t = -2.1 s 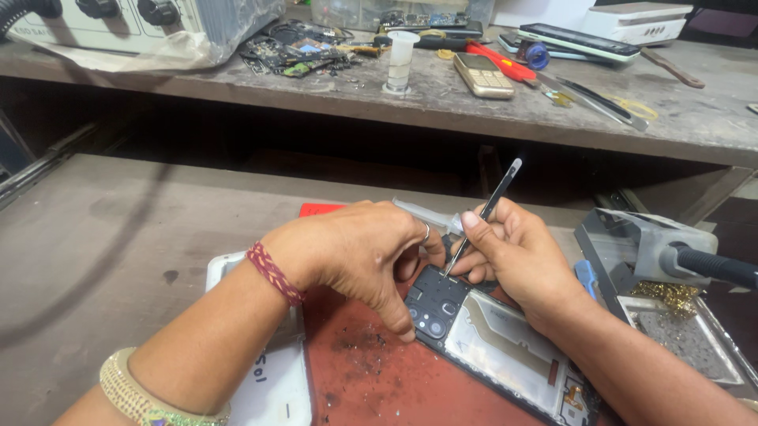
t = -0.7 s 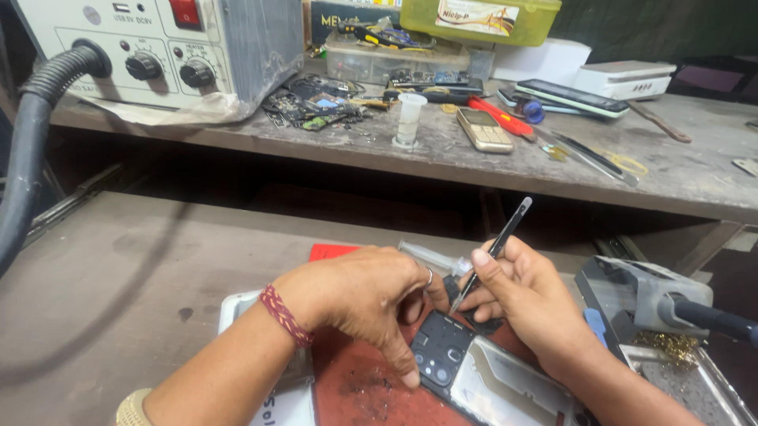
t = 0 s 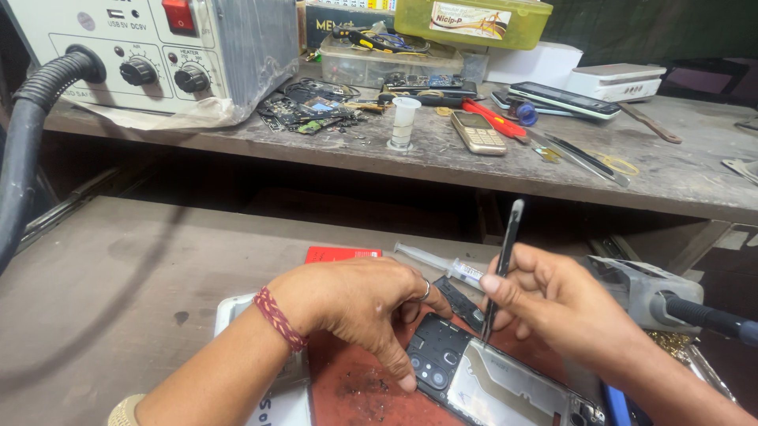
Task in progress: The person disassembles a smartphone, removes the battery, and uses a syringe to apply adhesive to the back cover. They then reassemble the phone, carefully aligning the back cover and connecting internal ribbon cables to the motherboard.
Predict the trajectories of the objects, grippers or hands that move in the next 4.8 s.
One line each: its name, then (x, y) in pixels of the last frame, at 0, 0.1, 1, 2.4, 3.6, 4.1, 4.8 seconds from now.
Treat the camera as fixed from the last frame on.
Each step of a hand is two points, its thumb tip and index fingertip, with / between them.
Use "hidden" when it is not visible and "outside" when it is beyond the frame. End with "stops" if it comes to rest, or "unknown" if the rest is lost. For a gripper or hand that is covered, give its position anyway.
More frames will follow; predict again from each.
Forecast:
black tweezers: (502, 270) (496, 276) (485, 289) (464, 294) (464, 294) (464, 294) hidden
left hand: (399, 395)/(449, 324) (394, 396)/(449, 325) (407, 403)/(452, 335) (408, 408)/(455, 332) (418, 409)/(450, 329) (417, 406)/(449, 331) (414, 400)/(446, 326)
right hand: (485, 279)/(490, 295) (477, 282)/(473, 294) (462, 304)/(475, 319) (479, 335)/(481, 327) (494, 377)/(478, 334) (479, 418)/(481, 337) (467, 358)/(479, 329)

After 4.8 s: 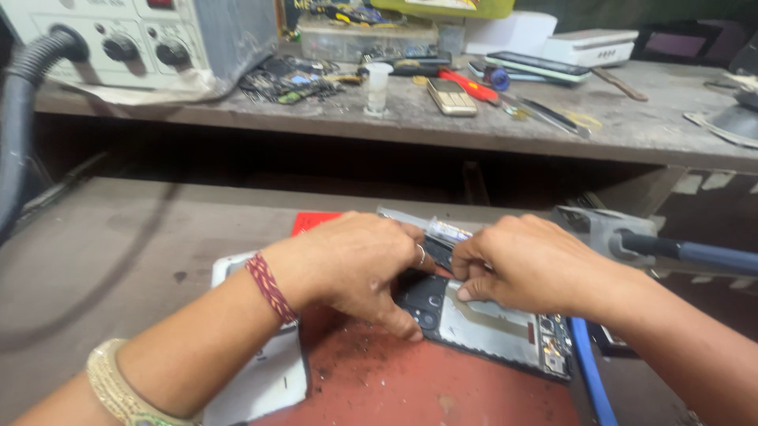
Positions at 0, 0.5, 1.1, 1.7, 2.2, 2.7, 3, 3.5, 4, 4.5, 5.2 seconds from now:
left hand: (406, 337)/(434, 274) (408, 336)/(429, 273) (405, 333)/(407, 285) (391, 341)/(444, 330) (398, 346)/(446, 330) (401, 348)/(445, 332) (403, 348)/(442, 335) (400, 345)/(438, 333) (404, 344)/(439, 322) (376, 336)/(418, 275) (392, 311)/(403, 276)
right hand: (454, 299)/(465, 275) (469, 349)/(456, 275) (471, 357)/(456, 273) (473, 361)/(446, 278) (472, 362)/(463, 281) (474, 365)/(454, 280) (476, 365)/(451, 281) (475, 362)/(470, 286) (474, 361)/(448, 274) (426, 319)/(425, 277) (434, 333)/(443, 285)

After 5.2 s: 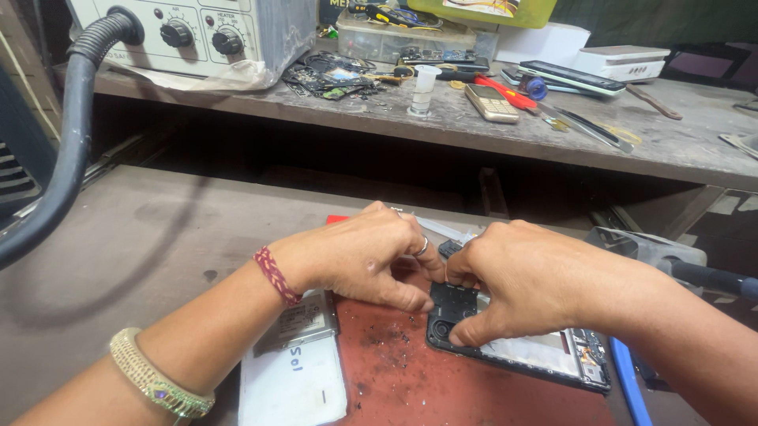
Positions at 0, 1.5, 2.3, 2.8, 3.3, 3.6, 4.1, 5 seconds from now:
opened black smartphone: (516, 341) (451, 300) (429, 247) (430, 252) (430, 249) (421, 249) stops
black tweezers: hidden (538, 270) (538, 270) (538, 270) (538, 270) (538, 270) (539, 266) (501, 138)
left hand: (422, 315)/(432, 280) (494, 275)/(461, 230) (440, 232)/(466, 219) (444, 248)/(462, 227) (442, 248)/(464, 226) (437, 246)/(454, 223) (437, 246)/(454, 224) (434, 241)/(451, 231)
right hand: (466, 341)/(472, 292) (488, 200)/(485, 233) (498, 246)/(501, 238) (510, 253)/(500, 232) (511, 221)/(506, 217) (521, 273)/(526, 267) (526, 272)/(532, 271) (492, 186)/(483, 168)

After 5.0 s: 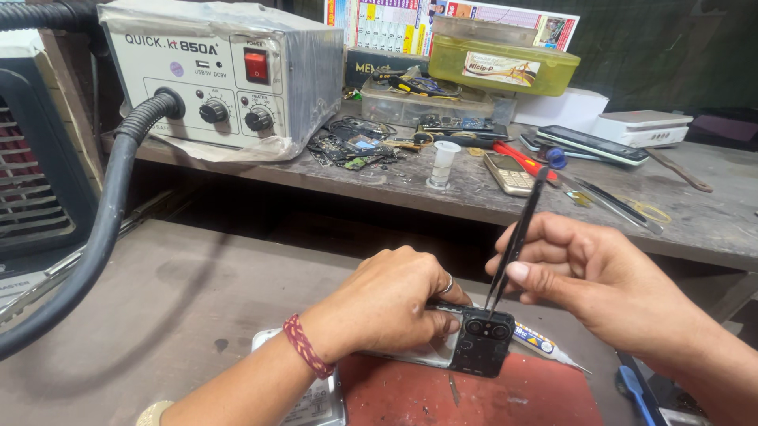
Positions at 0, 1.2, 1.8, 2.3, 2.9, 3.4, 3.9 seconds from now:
black tweezers: (516, 243) (531, 259) (532, 264) (532, 265) (525, 267) (515, 267) (515, 256)
left hand: (449, 328)/(467, 316) (448, 351)/(469, 328) (447, 352)/(468, 330) (445, 353)/(467, 331) (448, 353)/(466, 332) (447, 349)/(473, 331) (447, 349)/(467, 333)
right hand: (509, 272)/(501, 251) (514, 300)/(506, 278) (517, 307)/(509, 283) (520, 308)/(511, 283) (509, 314)/(505, 291) (497, 311)/(494, 296) (496, 292)/(493, 291)

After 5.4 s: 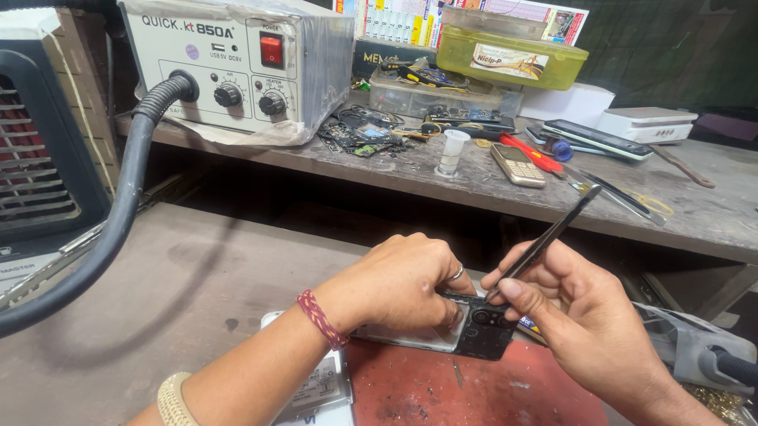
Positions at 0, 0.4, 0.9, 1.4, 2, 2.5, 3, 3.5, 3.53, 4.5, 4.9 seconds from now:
black tweezers: (541, 244) (536, 242) (530, 236) (530, 234) (531, 237) (534, 237) (536, 240) (539, 242) (539, 242) (556, 226) (529, 252)
left hand: (453, 325)/(474, 304) (451, 325)/(470, 309) (453, 326)/(475, 305) (450, 325)/(469, 303) (450, 326)/(469, 306) (452, 326)/(471, 305) (450, 327)/(467, 309) (453, 326)/(469, 308) (453, 326)/(470, 308) (453, 320)/(467, 312) (457, 307)/(467, 290)
right hand: (509, 286)/(501, 270) (506, 285)/(499, 274) (502, 277)/(497, 270) (504, 277)/(499, 269) (502, 279)/(495, 273) (503, 280)/(497, 279) (505, 281)/(499, 283) (502, 282)/(497, 286) (503, 282)/(498, 286) (521, 262)/(510, 254) (519, 284)/(521, 288)

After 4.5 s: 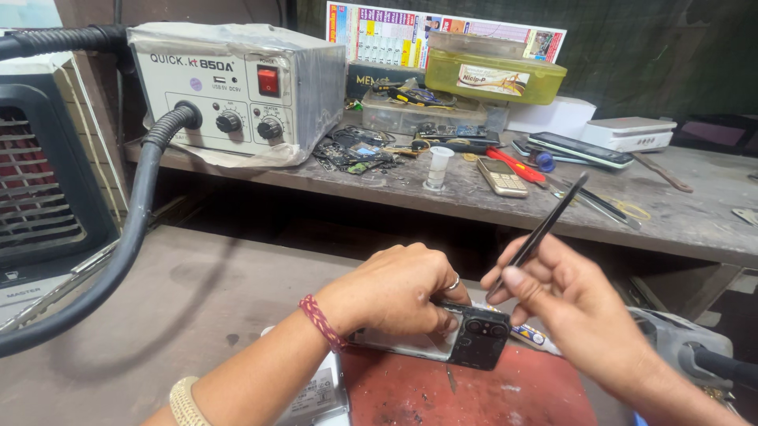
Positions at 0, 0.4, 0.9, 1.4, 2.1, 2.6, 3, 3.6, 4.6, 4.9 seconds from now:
opened black smartphone: (429, 334) (419, 333) (413, 340) (418, 350) (422, 353) (428, 347) (439, 331) (446, 340) (476, 250) (481, 265)
black tweezers: (538, 237) (516, 262) (521, 362) hidden hidden hidden hidden hidden (489, 357) (489, 357)
left hand: (445, 330)/(459, 322) (449, 317)/(459, 301) (443, 320)/(456, 305) (449, 331)/(461, 316) (454, 329)/(464, 310) (448, 324)/(455, 304) (458, 377)/(464, 295) (449, 387)/(463, 327) (486, 261)/(427, 203) (493, 278)/(472, 242)
right hand: (507, 272)/(497, 265) (507, 294)/(510, 298) (511, 375)/(505, 357) (505, 360)/(510, 344) (500, 335)/(491, 327) (499, 320)/(488, 321) (517, 306)/(496, 310) (502, 373)/(484, 331) (526, 292)/(504, 285) (507, 331)/(487, 298)

